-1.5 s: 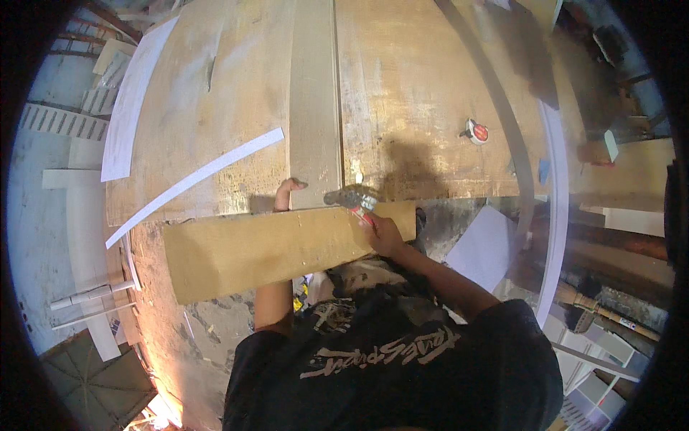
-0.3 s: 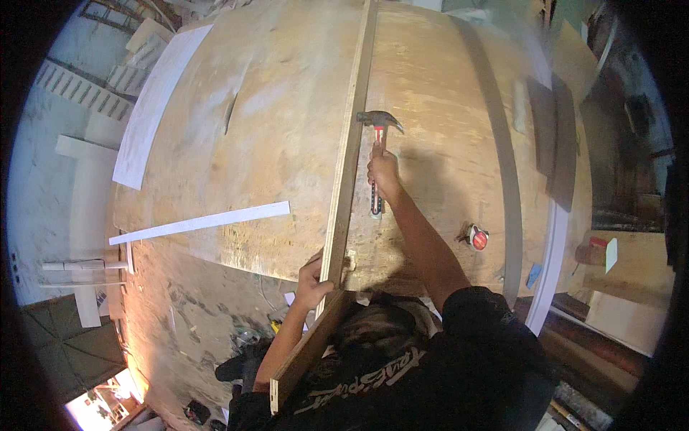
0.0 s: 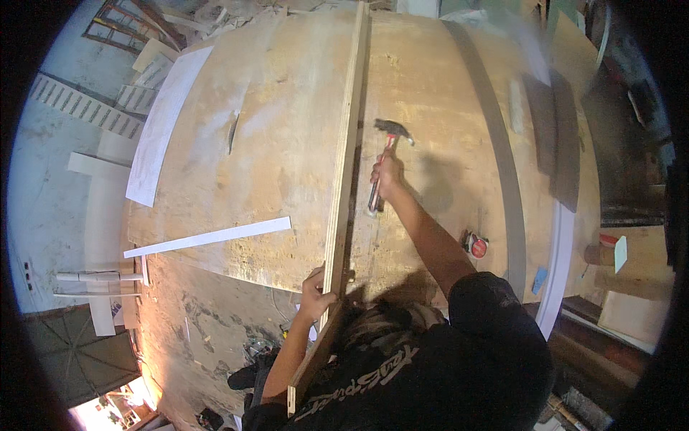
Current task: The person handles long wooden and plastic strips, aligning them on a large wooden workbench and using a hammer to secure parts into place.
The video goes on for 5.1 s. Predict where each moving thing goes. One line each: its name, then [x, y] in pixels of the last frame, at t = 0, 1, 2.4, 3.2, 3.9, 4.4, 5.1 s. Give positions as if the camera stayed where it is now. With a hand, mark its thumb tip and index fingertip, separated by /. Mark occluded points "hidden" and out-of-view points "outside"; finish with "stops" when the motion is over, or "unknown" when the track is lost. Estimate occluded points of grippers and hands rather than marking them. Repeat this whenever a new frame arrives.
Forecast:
claw hammer with red and black handle: [384, 159] [375, 95] [433, 167] stops
large T-shaped wooden guide with white strip: [343, 183] [341, 169] [334, 167] [327, 237] [365, 218] [362, 215] [344, 195]
left hand: [334, 297]/[343, 273] [333, 302]/[339, 281] [327, 297]/[333, 275] [351, 280]/[343, 255] [336, 328]/[342, 315] [261, 285]/[243, 286] [242, 262]/[234, 269]
right hand: [387, 145]/[379, 158] [374, 86]/[368, 93] [417, 214]/[441, 199] [336, 396]/[341, 358] [449, 329]/[454, 322] [443, 313]/[454, 316] [430, 287]/[446, 290]

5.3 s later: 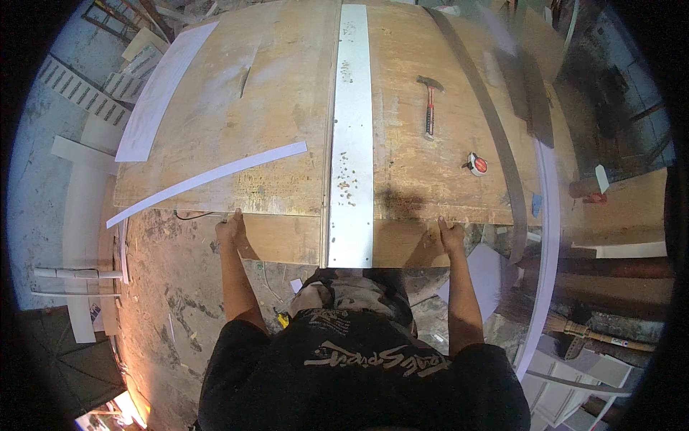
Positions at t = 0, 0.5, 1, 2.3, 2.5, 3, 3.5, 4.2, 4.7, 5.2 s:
large T-shaped wooden guide with white strip: [351, 131] [353, 131] [356, 127] [350, 124] [356, 122] [354, 116] [352, 123] [357, 120] [351, 124] [357, 123]
left hand: [238, 211]/[228, 222] [240, 210]/[235, 214] [244, 214]/[238, 216] [238, 219]/[231, 224] [245, 214]/[236, 216] [241, 216]/[231, 219] [242, 221]/[235, 230] [245, 210]/[241, 214] [242, 224]/[233, 224] [243, 218]/[236, 214]
right hand: [437, 217]/[451, 223] [439, 221]/[445, 225] [442, 225]/[443, 227] [438, 228]/[442, 223] [442, 228]/[448, 218] [439, 225]/[444, 213] [439, 229]/[442, 220] [443, 225]/[445, 222] [439, 220]/[437, 226] [445, 222]/[440, 228]

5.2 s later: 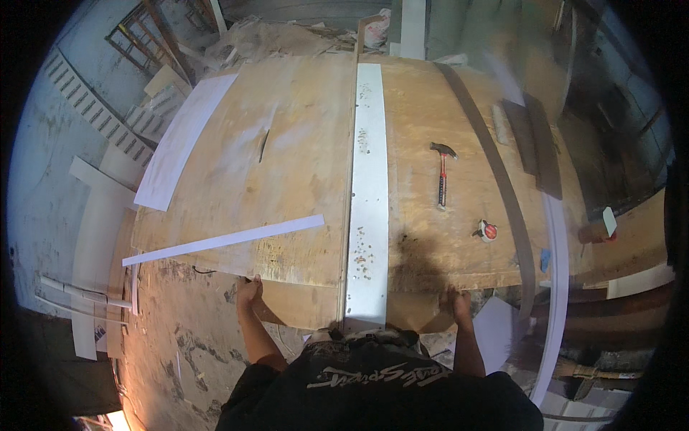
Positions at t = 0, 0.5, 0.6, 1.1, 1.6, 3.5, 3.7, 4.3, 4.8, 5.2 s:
long flexible white plastic strip: [217, 241] [217, 241] [217, 241] [217, 241] [217, 241] [217, 241] [217, 241] [217, 241] [220, 258] [258, 275]
left hand: [256, 279]/[249, 275] [260, 279]/[256, 276] [255, 281]/[250, 278] [257, 277]/[250, 276] [258, 277]/[246, 277] [259, 276]/[254, 277] [257, 278]/[250, 279] [277, 240]/[259, 225] [279, 242]/[272, 240] [325, 256]/[316, 250]
right hand: [452, 285]/[448, 291] [452, 287]/[448, 290] [449, 285]/[446, 288] [449, 286]/[453, 284] [451, 287]/[452, 289] [445, 293]/[448, 288] [442, 294]/[446, 288] [446, 293]/[453, 283] [447, 286]/[464, 281] [374, 284]/[391, 253]

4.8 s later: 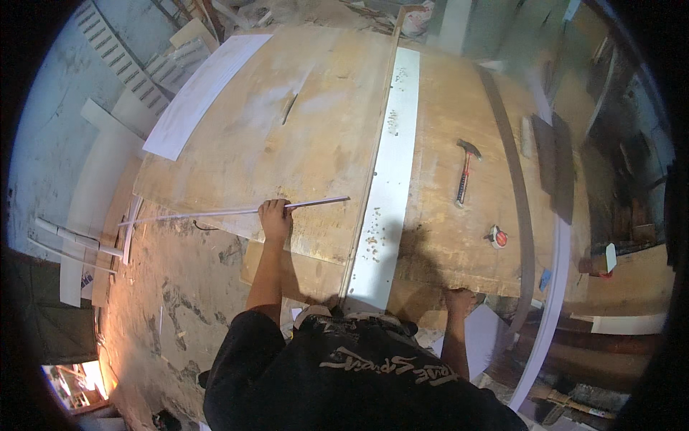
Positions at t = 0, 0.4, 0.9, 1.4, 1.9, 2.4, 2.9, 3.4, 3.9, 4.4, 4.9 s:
long flexible white plastic strip: [231, 212] [283, 233] [303, 248] [350, 238] [381, 160] [391, 113] [387, 68] [335, 74] [313, 67] [349, 51] outside
left hand: [294, 207]/[287, 203] [342, 230]/[334, 222] [281, 234]/[267, 214] [226, 226]/[221, 218] [227, 208]/[237, 232] [247, 198]/[267, 223] [320, 193]/[333, 210] [352, 206]/[365, 213] [373, 233]/[350, 201] [390, 238]/[364, 204] [354, 260]/[347, 174]
right hand: [450, 286]/[466, 284] [387, 268]/[412, 240] [411, 272]/[415, 261] [492, 282]/[500, 273] [495, 275]/[496, 270] [479, 257]/[480, 254] [434, 224]/[441, 219] [362, 237]/[382, 218] [362, 254]/[380, 224] [368, 270]/[371, 248] [365, 291]/[390, 260]

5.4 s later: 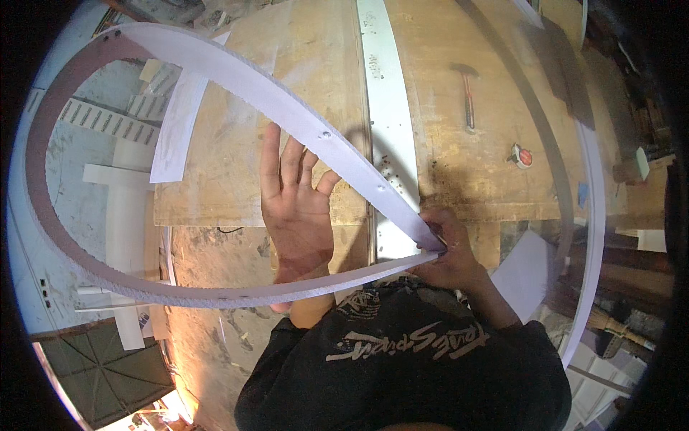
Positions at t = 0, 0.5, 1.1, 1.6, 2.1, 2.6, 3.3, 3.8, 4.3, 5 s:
long flexible white plastic strip: [48, 108] [246, 90] [339, 168] [337, 160] [359, 134] [602, 179] outside hidden hidden hidden
small white plastic offcut: hidden hidden [261, 120] [267, 132] [267, 132] [298, 159] [298, 161] [291, 155] [387, 232] hidden
left hand: [288, 304]/[272, 131] [309, 165]/[331, 149] [338, 169]/[342, 160] [284, 165]/[307, 144] [320, 176]/[297, 165] [324, 170]/[302, 158] [325, 169]/[304, 159] [305, 157]/[297, 153] [364, 208]/[374, 209] [302, 227]/[271, 238]
right hand: [400, 268]/[416, 221] [398, 234]/[409, 216] [405, 236]/[411, 222] [411, 244]/[411, 225] [425, 236]/[422, 214] [529, 184]/[538, 182] [455, 11]/outside [403, 179]/[401, 163] [406, 223]/[414, 213] [429, 202]/[437, 179]

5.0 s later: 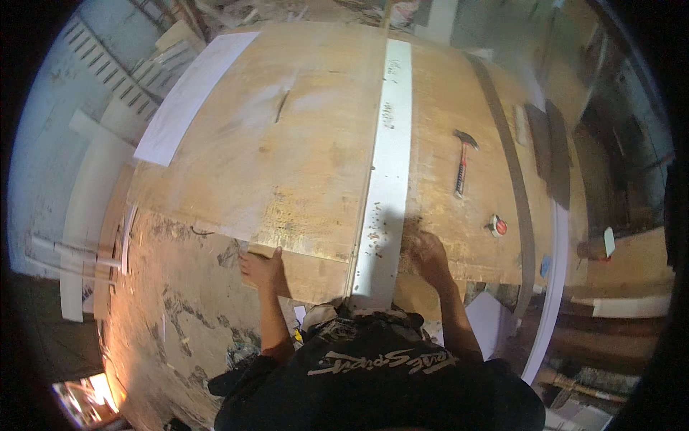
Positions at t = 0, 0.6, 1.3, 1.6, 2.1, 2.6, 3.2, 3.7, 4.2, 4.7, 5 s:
large T-shaped wooden guide with white strip: [389, 170] [388, 169] [386, 169] [390, 172] [391, 178] [383, 187] [395, 166] [392, 156] [396, 154] [397, 152] [406, 148]
left hand: [278, 248]/[245, 251] [275, 247]/[247, 242] [267, 242]/[248, 244] [264, 235]/[246, 241] [311, 242]/[285, 237] [349, 257]/[329, 246] [358, 266]/[346, 244] stops
right hand: [410, 253]/[420, 233] [442, 286]/[454, 286] [437, 286]/[450, 292] [434, 285]/[452, 290] [430, 293]/[438, 289] [431, 306]/[435, 296] [460, 273]/[460, 273] [459, 271]/[461, 277] [465, 272]/[464, 277] stops

